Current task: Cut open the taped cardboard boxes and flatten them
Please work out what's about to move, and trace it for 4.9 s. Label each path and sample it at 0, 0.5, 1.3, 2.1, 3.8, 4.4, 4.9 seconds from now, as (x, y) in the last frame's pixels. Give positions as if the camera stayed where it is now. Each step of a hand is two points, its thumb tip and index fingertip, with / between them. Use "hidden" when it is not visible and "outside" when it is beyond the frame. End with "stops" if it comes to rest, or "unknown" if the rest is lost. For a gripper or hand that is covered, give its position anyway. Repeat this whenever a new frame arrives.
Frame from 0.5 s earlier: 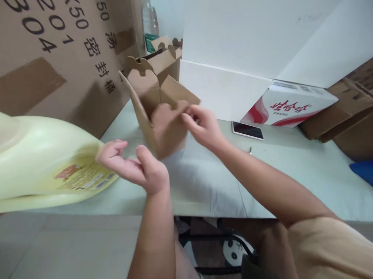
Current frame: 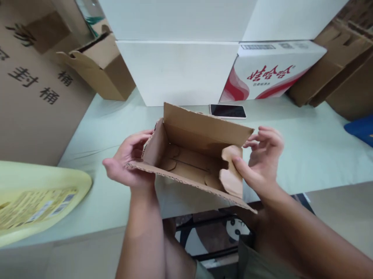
small brown cardboard box: (192, 159) (191, 158) (183, 121) (186, 162) (189, 167) stops
left hand: (102, 152)/(151, 144) (172, 134)/(162, 121) (162, 132)/(168, 147) (168, 136)/(158, 128) unknown
right hand: (231, 155)/(249, 135) (247, 165)/(229, 153) (242, 169)/(218, 145) (223, 181)/(212, 173) (227, 182)/(211, 160) stops

